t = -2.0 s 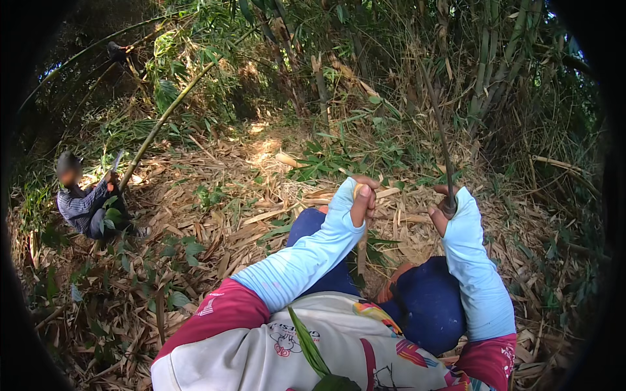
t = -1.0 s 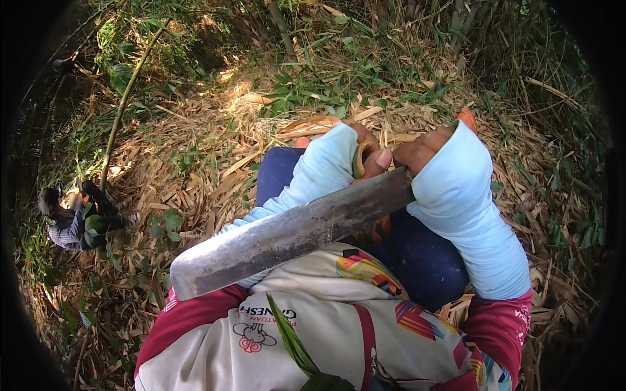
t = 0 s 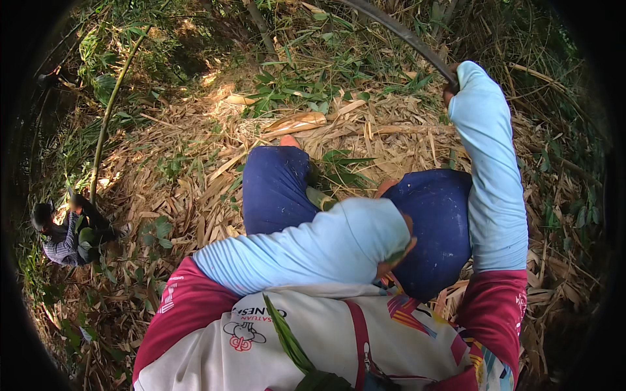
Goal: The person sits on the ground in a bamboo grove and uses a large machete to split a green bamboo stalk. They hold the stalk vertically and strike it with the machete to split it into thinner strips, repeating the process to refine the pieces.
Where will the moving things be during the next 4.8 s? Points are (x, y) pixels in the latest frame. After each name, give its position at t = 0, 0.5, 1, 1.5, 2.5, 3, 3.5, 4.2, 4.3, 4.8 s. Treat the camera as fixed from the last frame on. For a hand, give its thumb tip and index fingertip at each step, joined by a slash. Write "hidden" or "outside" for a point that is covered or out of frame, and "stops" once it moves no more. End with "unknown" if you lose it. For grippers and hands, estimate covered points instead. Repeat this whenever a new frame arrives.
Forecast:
machete with orange handle: (406, 35) (307, 203) (310, 206) (317, 202) (414, 31) (293, 184) (295, 156) (301, 174) stops
split green bamboo piece: (323, 201) (360, 156) hidden hidden (318, 147) (333, 116) (360, 98) (358, 115) stops
left hand: (397, 218)/(389, 215) (378, 167)/(361, 158) (370, 169)/(359, 161) (366, 176)/(366, 149) (341, 152)/(335, 145) (358, 124)/(348, 111) (348, 111)/(336, 99) (364, 131)/(347, 118) (366, 130)/(349, 119) (356, 140)/(349, 129)
right hand: (451, 90)/(455, 88) (390, 172)/(389, 156) (389, 175)/(387, 158) (400, 165)/(398, 150) (448, 104)/(450, 96) (383, 128)/(386, 121) (392, 117)/(396, 107) (385, 131)/(390, 120) (384, 133)/(389, 121) (387, 126)/(388, 116)

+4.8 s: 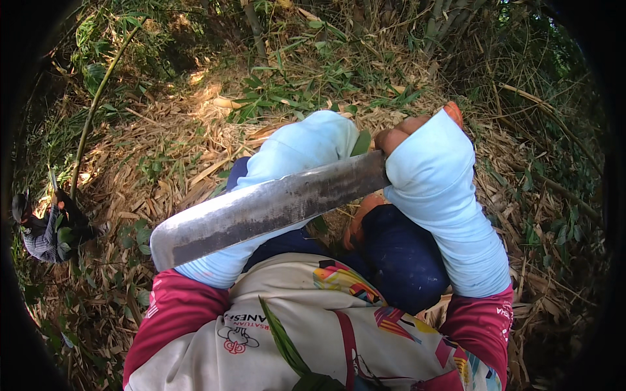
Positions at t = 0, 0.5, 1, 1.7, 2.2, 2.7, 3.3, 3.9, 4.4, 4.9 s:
machete with orange handle: (295, 198) (370, 38) (285, 217) (281, 218) (285, 161) (352, 36) (293, 98) (239, 181) (224, 229) (231, 221)
split green bamboo piece: (361, 145) (230, 181) (219, 184) (217, 181) (321, 128) (329, 160) (319, 139) (294, 131) (288, 154) (291, 161)
left hand: (355, 168)/(348, 156) (341, 206)/(338, 191) (341, 173)/(326, 163) (330, 168)/(322, 162) (311, 165)/(313, 150) (344, 175)/(324, 152) (338, 150)/(328, 129) (307, 160)/(298, 134) (308, 160)/(295, 130) (306, 188)/(297, 151)
right hand: (387, 156)/(389, 145) (424, 108)/(429, 101) (379, 175)/(377, 161) (374, 169)/(375, 156) (378, 146)/(374, 130) (408, 114)/(415, 101) (400, 135)/(404, 116) (360, 164)/(359, 154) (336, 184)/(338, 183) (346, 179)/(349, 176)

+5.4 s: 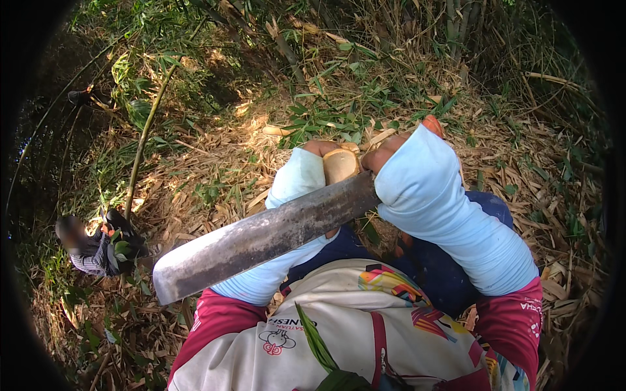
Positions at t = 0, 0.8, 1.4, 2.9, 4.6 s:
machete with orange handle: (291, 224) (296, 232) (365, 46) (342, 36) (302, 160)
split green bamboo piece: (339, 166) (343, 169) (343, 178) (322, 164) (337, 188)
left hand: (344, 177)/(341, 156) (346, 157)/(335, 155) (358, 191)/(341, 173) (341, 178)/(320, 161) (355, 173)/(343, 169)
right hand: (377, 182)/(385, 177) (378, 175)/(383, 169) (427, 126)/(432, 115) (417, 121)/(423, 106) (407, 167)/(404, 146)

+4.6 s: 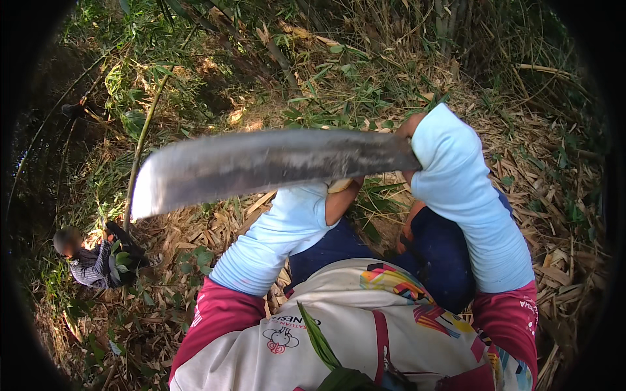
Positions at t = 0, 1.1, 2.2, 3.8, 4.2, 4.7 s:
machete with orange handle: (303, 158) (297, 199) (288, 213) (418, 39) (410, 52) (394, 58)
split green bamboo piece: (338, 185) (329, 155) (333, 164) (286, 161) (271, 155) (287, 162)
left hand: (356, 170)/(344, 166) (347, 159)/(332, 166) (345, 169)/(330, 172) (274, 116)/(271, 122) (195, 100)/(232, 101) (166, 104)/(216, 122)
right hand: (406, 161)/(403, 141) (387, 172)/(378, 154) (372, 181)/(368, 174) (412, 115)/(418, 100) (407, 121)/(412, 104) (405, 134)/(409, 112)

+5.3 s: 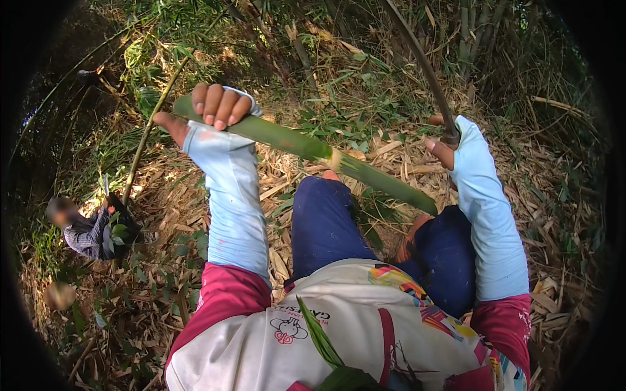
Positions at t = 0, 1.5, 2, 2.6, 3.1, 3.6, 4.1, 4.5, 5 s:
machete with orange handle: (430, 78) (505, 77) (527, 87) (525, 92) (512, 87) (487, 91) (472, 88) (441, 103) (498, 68)
split green bamboo piece: (318, 152) (352, 142) (402, 154) (413, 145) (385, 99) (294, 100) (268, 103) (249, 110) (250, 105)
left hand: (148, 121)/(195, 114) (222, 175)/(239, 168) (313, 165)/(294, 147) (406, 155)/(393, 147) (391, 107)/(380, 95) (291, 57)/(299, 50) (245, 70)/(257, 57) (221, 71)/(249, 54) (220, 70)/(242, 63)
right hand: (429, 144)/(437, 122) (468, 122)/(470, 103) (488, 121)/(487, 93) (482, 121)/(483, 97) (473, 122)/(478, 102) (459, 126)/(465, 107) (447, 133)/(456, 112) (451, 151)/(460, 109) (477, 126)/(485, 99)

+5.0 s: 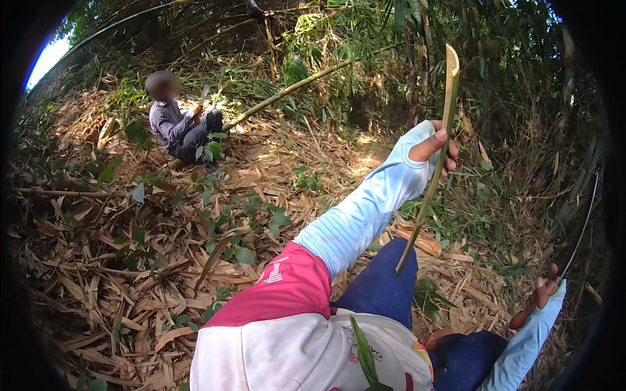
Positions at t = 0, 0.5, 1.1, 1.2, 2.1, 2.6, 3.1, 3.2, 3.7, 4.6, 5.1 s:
machete with orange handle: (579, 244) (553, 285) (554, 292) (559, 295) (500, 309) (470, 320) (467, 325) (466, 326) (467, 327) (465, 326) (471, 324)
split green bamboo piece: (438, 166) (449, 170) (452, 174) (467, 181) (489, 314) (504, 322) (512, 322) (512, 322) (507, 325) (504, 321) (508, 307)
left hand: (443, 128)/(449, 131) (468, 143)/(463, 144) (472, 141)/(474, 153) (489, 148)/(488, 159) (515, 311)/(508, 315) (498, 316)/(496, 323) (510, 315)/(498, 322) (508, 320)/(497, 323) (501, 326)/(494, 327) (501, 323)/(498, 330) (509, 304)/(501, 316)
right hand: (541, 280)/(558, 263) (542, 286)/(553, 276) (544, 292)/(555, 283) (551, 292)/(559, 287) (500, 343)/(505, 339) (494, 338)/(497, 336) (497, 339)/(503, 332) (496, 340)/(504, 332) (494, 337)/(498, 335) (495, 340)/(497, 337) (493, 345)/(496, 342)

